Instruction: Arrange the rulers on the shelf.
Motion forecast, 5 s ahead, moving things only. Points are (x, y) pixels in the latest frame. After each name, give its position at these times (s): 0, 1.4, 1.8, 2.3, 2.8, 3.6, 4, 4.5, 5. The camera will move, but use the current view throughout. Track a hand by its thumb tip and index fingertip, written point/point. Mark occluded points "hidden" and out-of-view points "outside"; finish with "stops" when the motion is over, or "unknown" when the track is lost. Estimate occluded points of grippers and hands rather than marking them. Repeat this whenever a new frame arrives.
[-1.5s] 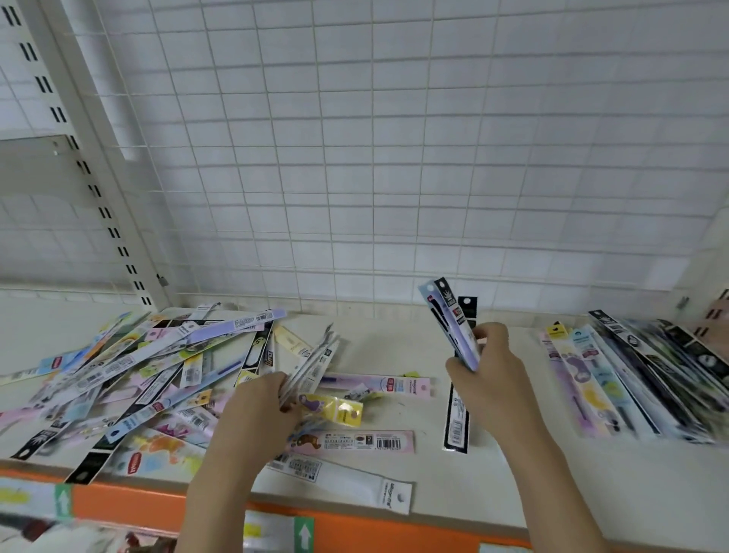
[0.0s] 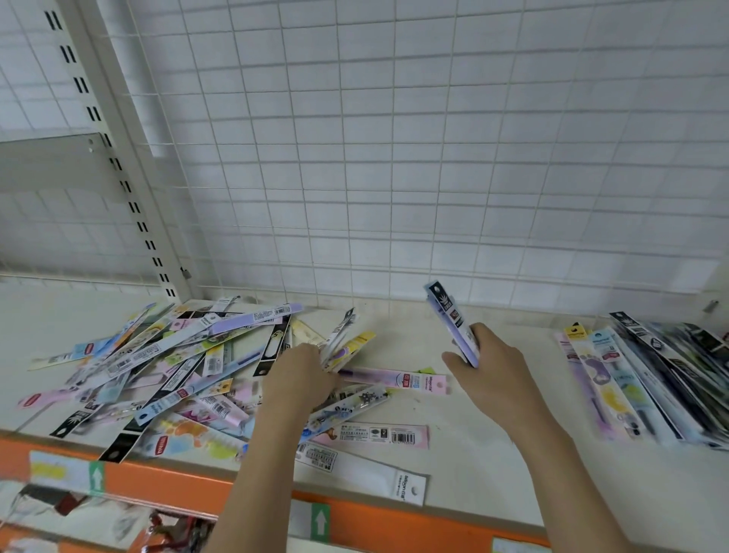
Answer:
bunch of purple and black packaged rulers: (456, 328) (362, 349) (377, 317) (428, 323) (448, 347) (431, 364) (394, 366) (361, 353) (376, 337)
bunch of white, yellow and black packaged rulers: (339, 342) (249, 315) (241, 304) (298, 335) (333, 397) (295, 341) (257, 337) (195, 322) (212, 336)
pink and purple packaged ruler: (395, 380) (340, 372) (362, 372) (427, 408) hidden hidden hidden hidden hidden
yellow-green packaged ruler: hidden hidden hidden (346, 397) (346, 397) (346, 397) (346, 397) (299, 404) (343, 400)
left hand: (336, 370)/(316, 373) (255, 339)/(273, 334) (259, 324)/(248, 343) (283, 368)/(293, 351) (330, 425)/(304, 430) (311, 370)/(284, 391) (255, 371)/(244, 361) (192, 357)/(185, 367) (212, 362)/(213, 356)
right hand: (448, 351)/(467, 357) (379, 375)/(386, 377) (373, 333)/(393, 351) (429, 352)/(439, 318) (440, 361)/(461, 383) (442, 391)/(448, 398) (407, 394)/(422, 405) (355, 366)/(383, 381) (384, 362)/(393, 370)

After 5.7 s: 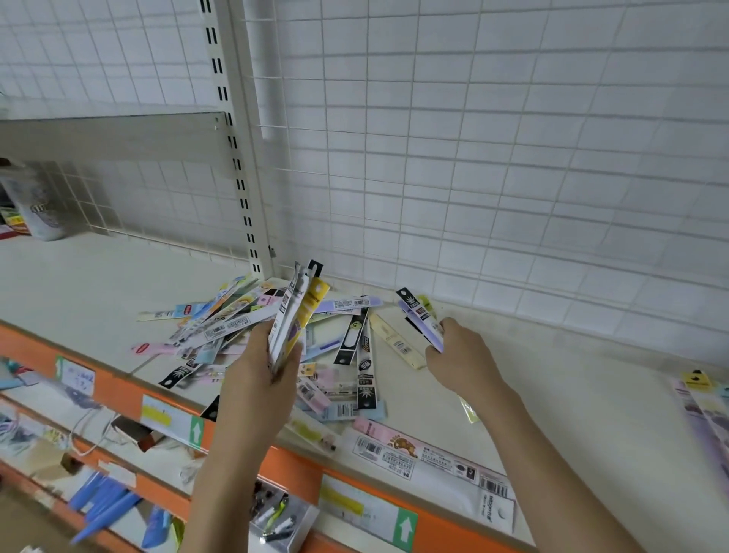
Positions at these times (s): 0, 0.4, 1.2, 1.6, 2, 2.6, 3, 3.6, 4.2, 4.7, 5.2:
bunch of purple and black packaged rulers: (424, 320) (396, 324) (475, 333) (519, 346) (540, 347) (513, 350) (453, 335) (360, 360) (441, 325) (647, 345) (583, 337)
bunch of white, yellow and black packaged rulers: (294, 314) (269, 305) (364, 290) (391, 316) (401, 302) (372, 287) (313, 281) (273, 263) (307, 260) (451, 313) (472, 324)
pale yellow packaged ruler: (398, 342) (381, 327) (473, 371) (494, 323) (520, 325) (546, 415) hidden hidden hidden hidden hidden
black packaged ruler: (351, 336) (351, 336) (370, 327) (391, 317) (411, 308) (406, 350) (337, 342) hidden hidden hidden hidden
black packaged ruler: (366, 371) (366, 371) (366, 371) (366, 371) (366, 371) (366, 371) (366, 371) (351, 368) (382, 270) (671, 288) (662, 322)
left hand: (297, 342)/(288, 331) (274, 330)/(259, 334) (357, 305)/(338, 314) (377, 333)/(365, 333) (372, 316)/(376, 321) (401, 298)/(391, 329) (336, 297)/(326, 284) (284, 268)/(277, 290) (316, 262)/(310, 279) (496, 324)/(490, 339) (529, 352)/(522, 379)
right hand: (435, 346)/(442, 344) (393, 337)/(408, 337) (462, 346)/(470, 345) (488, 334)/(485, 337) (511, 336)/(505, 314) (528, 369)/(543, 375) (460, 341)/(477, 352) (376, 357)/(364, 352) (412, 316)/(431, 322) (617, 342)/(631, 350) (624, 379)/(652, 404)

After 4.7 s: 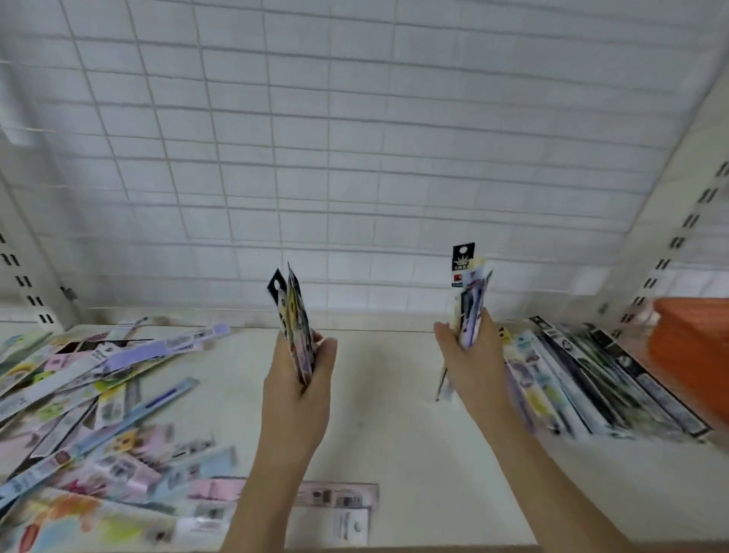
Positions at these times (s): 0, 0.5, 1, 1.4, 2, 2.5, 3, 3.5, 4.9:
bunch of purple and black packaged rulers: (470, 314) (441, 319) (574, 304) (567, 354) (571, 372) (573, 374) (561, 361) stops
bunch of white, yellow and black packaged rulers: (296, 328) (324, 333) (480, 342) (491, 363) (514, 358) (520, 380) (525, 364) stops
pink bear-print packaged ruler: (302, 494) (302, 494) (302, 494) (302, 494) (302, 494) (302, 494) (302, 494) (302, 494) (253, 393)
white packaged ruler: (308, 525) (308, 525) (308, 525) (308, 525) (308, 525) (308, 525) (308, 525) (308, 525) (311, 382)
black packaged ruler: (461, 274) (478, 306) hidden hidden hidden hidden hidden hidden hidden
left hand: (327, 338)/(323, 354) (368, 354)/(367, 381) (523, 361)/(522, 374) (545, 373)/(534, 372) (552, 362)/(547, 362) (573, 352)/(540, 369) (437, 404)/(433, 398) (209, 449)/(215, 446) (58, 462)/(72, 463)
right hand: (437, 325)/(448, 330) (449, 354)/(469, 372) (601, 340)/(618, 342) (592, 359)/(600, 328) (614, 336)/(628, 331) (625, 350)/(618, 353) (538, 371)/(531, 375) (332, 416)/(324, 416) (280, 423)/(266, 402)

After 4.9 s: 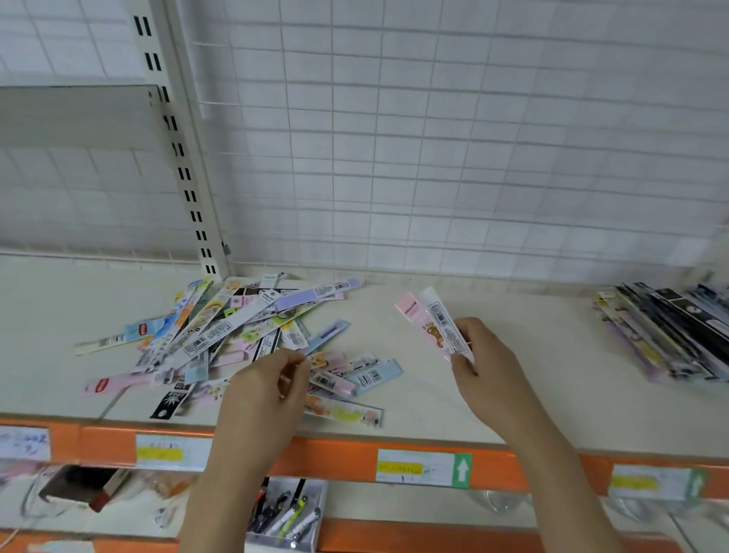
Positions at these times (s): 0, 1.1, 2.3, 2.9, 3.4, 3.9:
pink bear-print packaged ruler: (427, 325) (389, 349) (403, 314) (374, 321) (361, 329) (359, 327)
white packaged ruler: (448, 327) (419, 337) (414, 311) (386, 320) (372, 325) (366, 327)
bunch of blue, black and yellow packaged rulers: hidden hidden hidden (292, 292) (195, 322) (231, 345)
left hand: (305, 362)/(312, 364) (275, 348)/(284, 349) (303, 353)/(285, 362) (251, 311)/(252, 317) (225, 307)/(198, 300) (247, 336)/(227, 362)
right hand: (458, 347)/(443, 331) (436, 311)/(412, 317) (417, 332)/(429, 331) (388, 336)/(397, 337) (372, 342)/(382, 341) (370, 343)/(377, 356)

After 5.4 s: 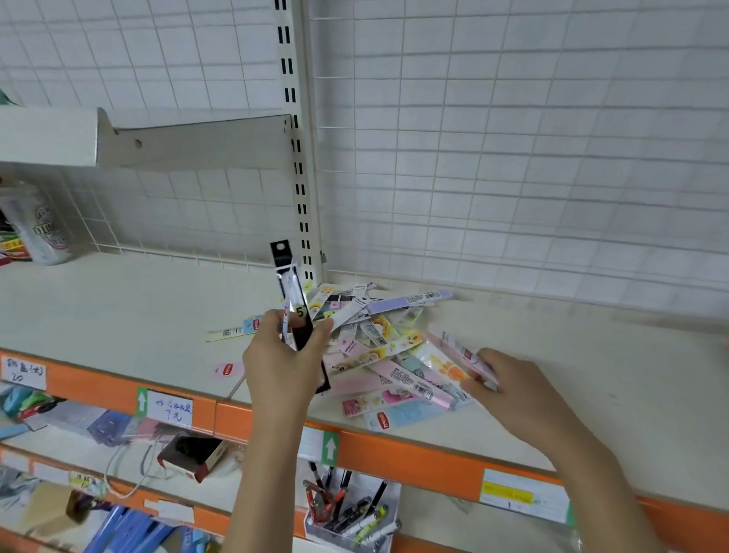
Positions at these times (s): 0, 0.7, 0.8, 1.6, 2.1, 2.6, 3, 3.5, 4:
pink bear-print packaged ruler: (461, 359) (503, 336) (507, 336) (513, 331) (448, 322) (397, 321) (413, 303) (348, 289) (353, 295)
white packaged ruler: (468, 359) (507, 336) (510, 336) (517, 331) (451, 322) (400, 321) (416, 303) (350, 289) (356, 295)
bunch of blue, black and yellow packaged rulers: (293, 306) (380, 343) (387, 354) (393, 291) (342, 304) (285, 294) (281, 291) (245, 280) (254, 280)
left hand: (325, 315)/(309, 324) (349, 352)/(357, 340) (369, 367)/(363, 360) (391, 304)/(386, 321) (349, 319)/(333, 333) (281, 307)/(275, 323) (275, 304)/(265, 320) (246, 297)/(241, 311) (254, 295)/(247, 313)
right hand: (464, 377)/(481, 386) (502, 349)/(502, 364) (507, 351)/(506, 360) (521, 343)/(520, 357) (458, 336)/(478, 349) (410, 331)/(402, 326) (410, 310)/(420, 314) (343, 300)/(354, 313) (356, 317)/(361, 323)

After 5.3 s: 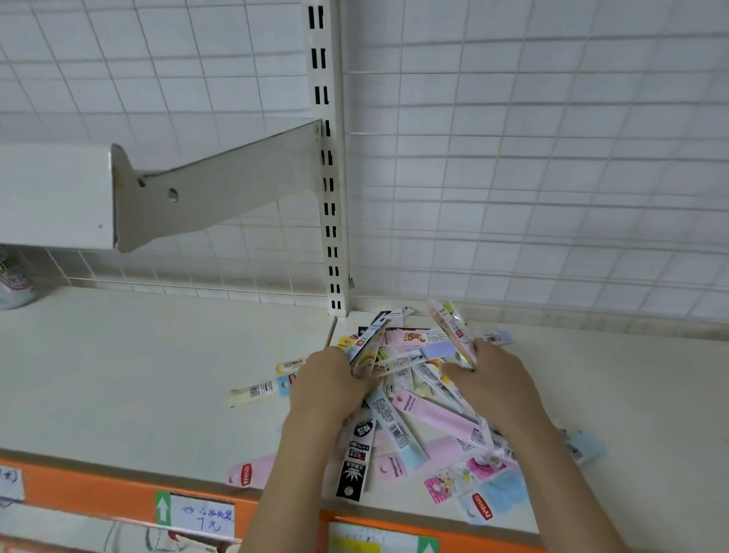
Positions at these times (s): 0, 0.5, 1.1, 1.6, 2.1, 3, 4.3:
pink bear-print packaged ruler: (453, 335) (398, 356) (440, 334) (513, 350) (497, 387) (490, 351) (406, 373)
bunch of blue, black and yellow packaged rulers: (369, 340) (300, 301) (340, 335) (337, 356) (321, 340) (342, 363) (243, 335)
long pink packaged ruler: (444, 420) (444, 420) (444, 420) (444, 420) (444, 420) (483, 346) (404, 364)
black leaf-logo packaged ruler: (358, 454) (358, 454) (358, 454) (358, 454) (358, 454) (358, 454) (221, 319)
left hand: (375, 367)/(348, 379) (308, 317)/(297, 350) (331, 360)/(319, 362) (337, 374)/(313, 390) (301, 362)/(298, 374) (342, 380)/(324, 410) (254, 367)/(234, 355)
right hand: (446, 361)/(464, 367) (391, 377)/(409, 387) (442, 362)/(454, 369) (503, 374)/(512, 378) (472, 401)/(497, 419) (502, 383)/(496, 366) (404, 394)/(417, 399)

